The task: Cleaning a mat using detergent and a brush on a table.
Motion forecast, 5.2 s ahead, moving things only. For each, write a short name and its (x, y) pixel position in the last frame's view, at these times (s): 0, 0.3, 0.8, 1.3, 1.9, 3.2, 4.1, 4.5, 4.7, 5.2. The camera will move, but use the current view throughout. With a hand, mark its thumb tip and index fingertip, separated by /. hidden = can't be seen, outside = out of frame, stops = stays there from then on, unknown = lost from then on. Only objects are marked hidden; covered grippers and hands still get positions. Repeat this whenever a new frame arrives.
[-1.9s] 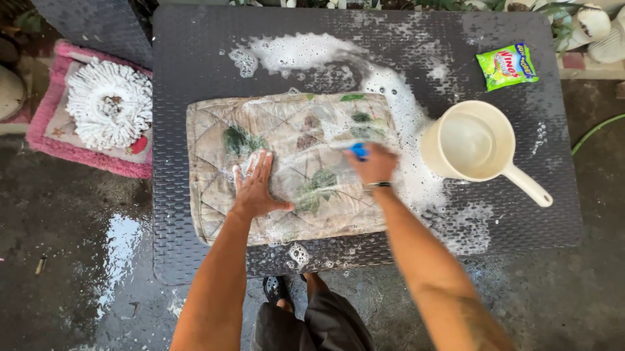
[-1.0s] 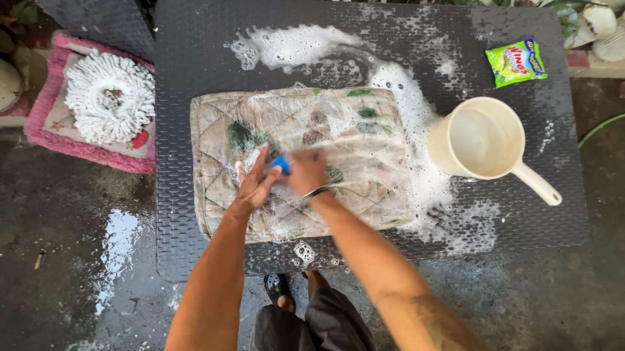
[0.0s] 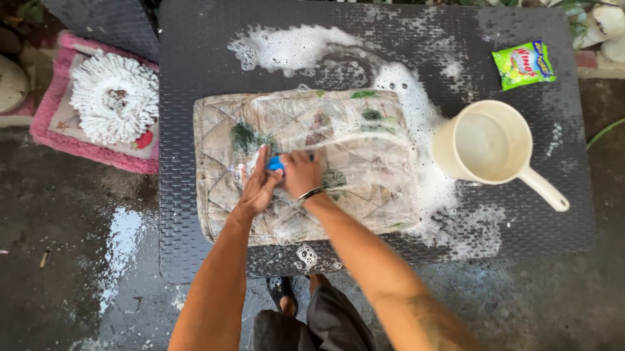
blue scrub brush: (279, 163) (383, 130) (335, 130) (367, 120) (294, 123) (345, 88) (317, 114) (408, 109) (346, 111) (339, 121)
left hand: (282, 172)/(263, 145) (291, 182)/(271, 146) (303, 170)/(275, 112) (300, 173)/(276, 112) (298, 169)/(273, 111) (299, 150)/(268, 93) (275, 121)/(267, 98) (269, 145)/(275, 119) (297, 160)/(270, 115) (288, 163)/(264, 118)
right hand: (276, 175)/(283, 156) (371, 129)/(387, 131) (323, 134)/(338, 128) (354, 122)/(372, 119) (281, 128)/(298, 120) (333, 88)/(344, 89) (305, 117)/(314, 115) (395, 106)/(412, 110) (332, 113)/(349, 112) (326, 125)/(341, 117)

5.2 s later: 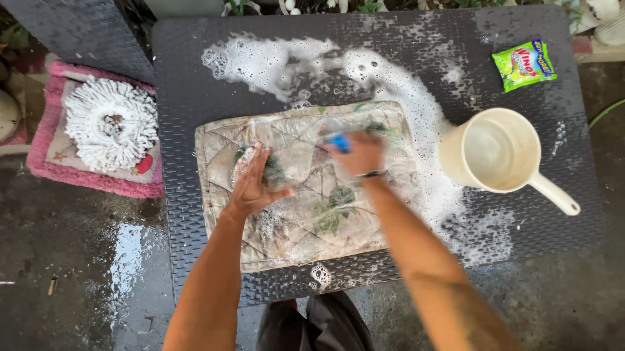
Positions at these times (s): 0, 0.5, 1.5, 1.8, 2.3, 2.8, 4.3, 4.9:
blue scrub brush: (343, 143) (357, 147) (370, 184) (273, 231) (437, 209) (301, 249) (433, 236) (345, 220)
left hand: (294, 194)/(266, 146) (286, 188)/(267, 147) (281, 237)/(258, 204) (241, 241)/(210, 224) (315, 257)/(291, 217) (291, 235)/(286, 207) (317, 267)/(293, 214) (312, 274)/(285, 215)
right hand: (329, 148)/(344, 138) (343, 151)/(355, 147) (356, 185)/(372, 180) (261, 245)/(275, 227) (418, 205)/(436, 210) (292, 259)/(302, 244) (416, 231)/(433, 240) (334, 228)/(349, 220)

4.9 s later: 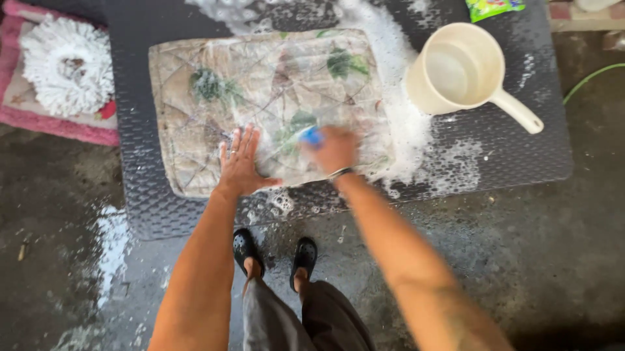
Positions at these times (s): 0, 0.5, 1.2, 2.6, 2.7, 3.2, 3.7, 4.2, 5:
blue scrub brush: (313, 137) (337, 101) (385, 79) (338, 71) (295, 82) (351, 49) (349, 73) (294, 72) (275, 45)
left hand: (280, 185)/(254, 127) (275, 154)/(250, 120) (241, 116)/(224, 77) (271, 115)/(238, 66) (267, 114)/(233, 64) (258, 113)/(235, 68) (245, 106)/(226, 78) (206, 114)/(192, 88) (187, 91)/(182, 65)
right hand: (303, 144)/(317, 139) (323, 102)/(339, 102) (370, 75)/(389, 81) (324, 72)/(337, 71) (284, 87)/(297, 83) (331, 51)/(354, 53) (338, 78)/(356, 67) (284, 75)/(300, 72) (258, 45)/(278, 54)

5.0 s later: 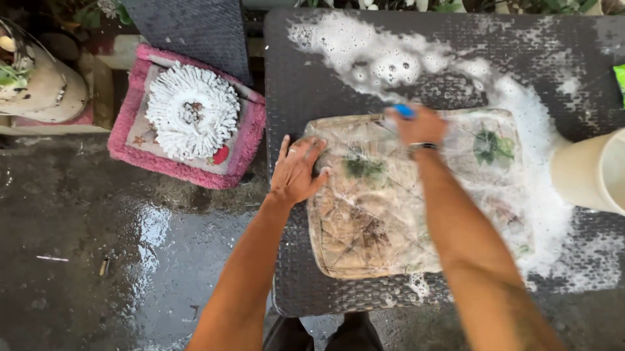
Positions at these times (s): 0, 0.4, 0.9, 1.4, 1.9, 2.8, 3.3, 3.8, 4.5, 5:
blue scrub brush: (405, 112) (360, 113) (412, 117) (335, 133) (423, 116) (399, 109) (402, 109) (368, 118) (310, 132) (453, 113)
left hand: (328, 170)/(322, 139) (330, 167)/(310, 132) (326, 168)/(310, 134) (309, 159)/(296, 126) (317, 168)/(314, 138) (317, 163)/(315, 145) (323, 161)/(320, 141) (332, 178)/(316, 147) (331, 177)/(315, 153) (330, 177)/(315, 153)
right hand: (388, 111)/(405, 120) (346, 116)/(363, 118) (392, 123)/(408, 124) (320, 136)/(336, 138) (409, 114)/(426, 120) (383, 110)/(397, 113) (384, 112)/(404, 118) (354, 121)/(368, 120) (297, 135)/(313, 126) (435, 114)/(455, 112)

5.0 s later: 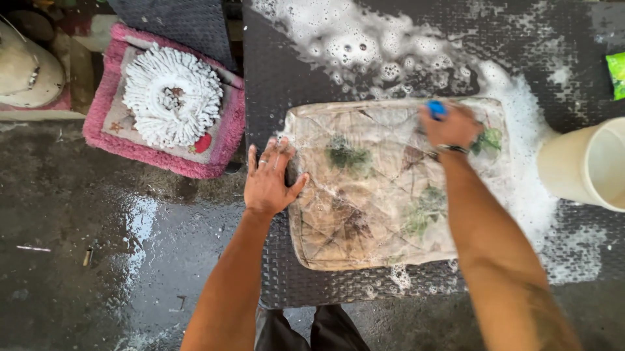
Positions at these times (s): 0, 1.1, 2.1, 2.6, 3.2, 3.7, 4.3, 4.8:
blue scrub brush: (438, 110) (413, 111) (331, 116) (407, 112) (333, 114) (418, 108) (346, 112) (393, 105)
right hand: (421, 110)/(441, 109) (396, 112)/(413, 111) (316, 121)/(328, 119) (389, 111)/(406, 110) (319, 118)/(334, 118) (401, 106)/(420, 110) (330, 117)/(347, 113) (381, 104)/(398, 103)

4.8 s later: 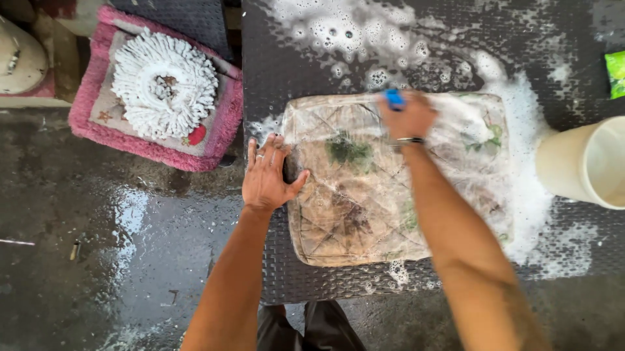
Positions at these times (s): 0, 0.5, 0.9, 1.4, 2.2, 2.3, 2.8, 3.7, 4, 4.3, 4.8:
blue scrub brush: (395, 99) (320, 123) (481, 114) (301, 127) (435, 116) (389, 111) (364, 92) (297, 138) (421, 103) (446, 103) (318, 120)
right hand: (383, 99)/(401, 97) (303, 134)/(319, 125) (465, 110)/(490, 116) (289, 132)/(307, 124) (419, 113)/(433, 119) (376, 110)/(391, 108) (348, 96)/(365, 96) (282, 144)/(299, 132) (406, 104)/(425, 103) (430, 99)/(452, 102) (303, 129)/(321, 118)

